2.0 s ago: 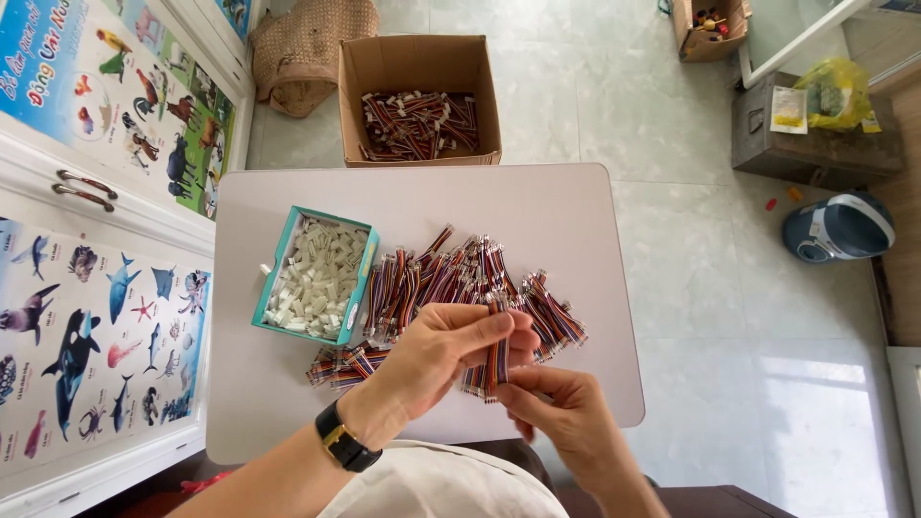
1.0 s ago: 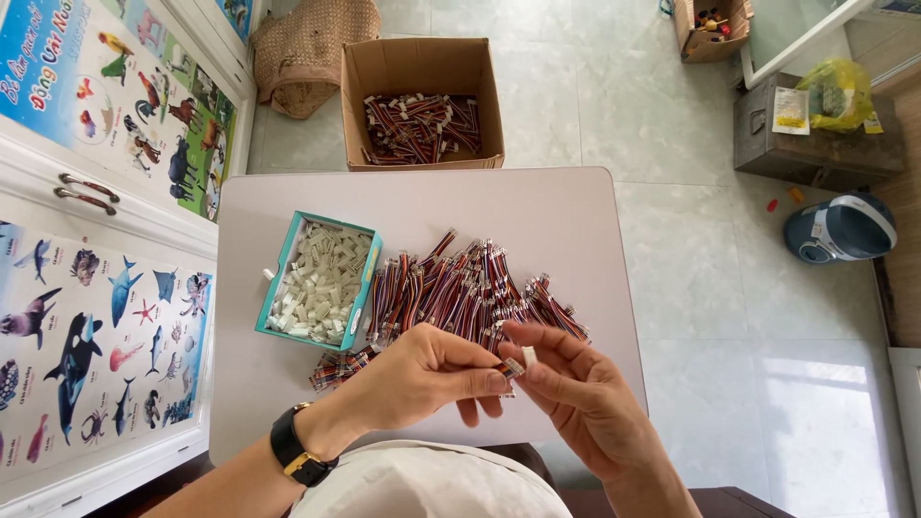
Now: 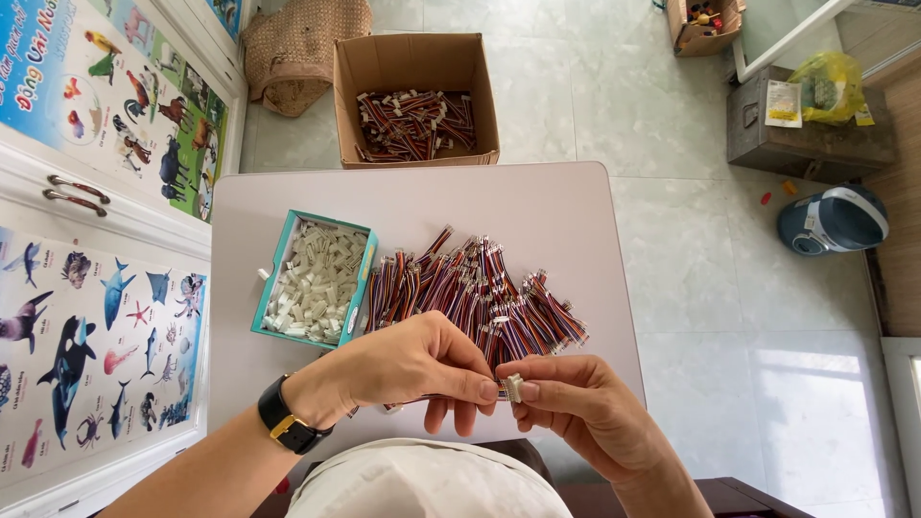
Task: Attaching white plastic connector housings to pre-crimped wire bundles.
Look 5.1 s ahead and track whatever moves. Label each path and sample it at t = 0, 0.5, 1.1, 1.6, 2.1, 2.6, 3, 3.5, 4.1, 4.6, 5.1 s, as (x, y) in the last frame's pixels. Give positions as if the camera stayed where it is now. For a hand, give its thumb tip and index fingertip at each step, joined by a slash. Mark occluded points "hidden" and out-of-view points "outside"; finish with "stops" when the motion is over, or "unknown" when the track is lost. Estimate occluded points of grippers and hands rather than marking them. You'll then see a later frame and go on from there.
multicolored crimped wire bundle: (495, 391) (495, 380) (500, 381) (497, 379) (490, 382) (483, 376) (500, 343) (495, 346) (428, 375) (388, 397) (388, 397)
white plastic connector housing: (514, 387) (511, 378) (514, 378) (508, 376) (504, 367) (497, 359) (515, 340) (507, 346) (437, 374) (401, 411) (401, 411)
left hand: (492, 397)/(485, 414) (497, 395)/(484, 408) (492, 390)/(482, 413) (490, 389)/(476, 414) (483, 377)/(471, 398) (478, 367)/(459, 390) (490, 353)/(487, 352) (488, 347)/(491, 339) (423, 377)/(422, 368) (312, 387)/(316, 372) (311, 318)/(311, 318)
right hand: (529, 390)/(506, 373) (524, 379)/(507, 363) (526, 387)/(512, 366) (514, 383)/(505, 366) (511, 374)/(498, 358) (501, 371)/(489, 353) (524, 350)/(510, 335) (519, 352)/(507, 338) (428, 334)/(420, 314) (293, 303)/(285, 280) (312, 228)/(301, 239)

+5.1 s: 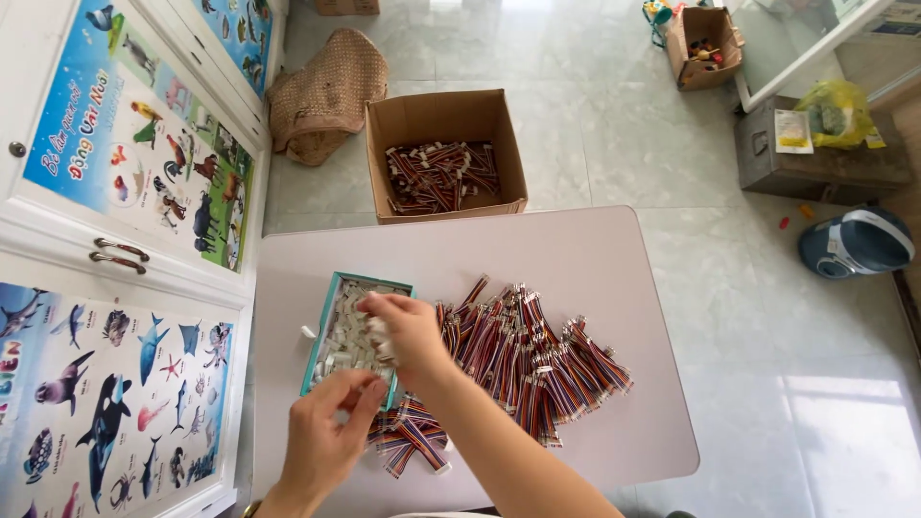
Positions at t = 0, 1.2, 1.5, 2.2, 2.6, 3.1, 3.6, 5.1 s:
handful of white connector housings: (378, 331) (598, 450) (607, 442) (630, 420) (644, 406) (638, 407) (645, 395) (662, 394)
multicolored crimped wire bundle: hidden (569, 392) (567, 390) (597, 448) (597, 394) (585, 406) (602, 405) (596, 404)
left hand: (385, 391)/(382, 389) (575, 410)/(570, 415) (578, 370)/(589, 370) (639, 418)/(647, 432) (608, 397)/(617, 400) (602, 403)/(611, 406) (615, 413)/(617, 426) (599, 417)/(592, 426)
right hand: (372, 296)/(362, 306) (580, 413)/(568, 426) (580, 418)/(571, 425) (614, 389)/(596, 381) (647, 374)/(601, 349) (614, 394)/(608, 372) (613, 387)/(596, 380) (617, 406)/(602, 386)

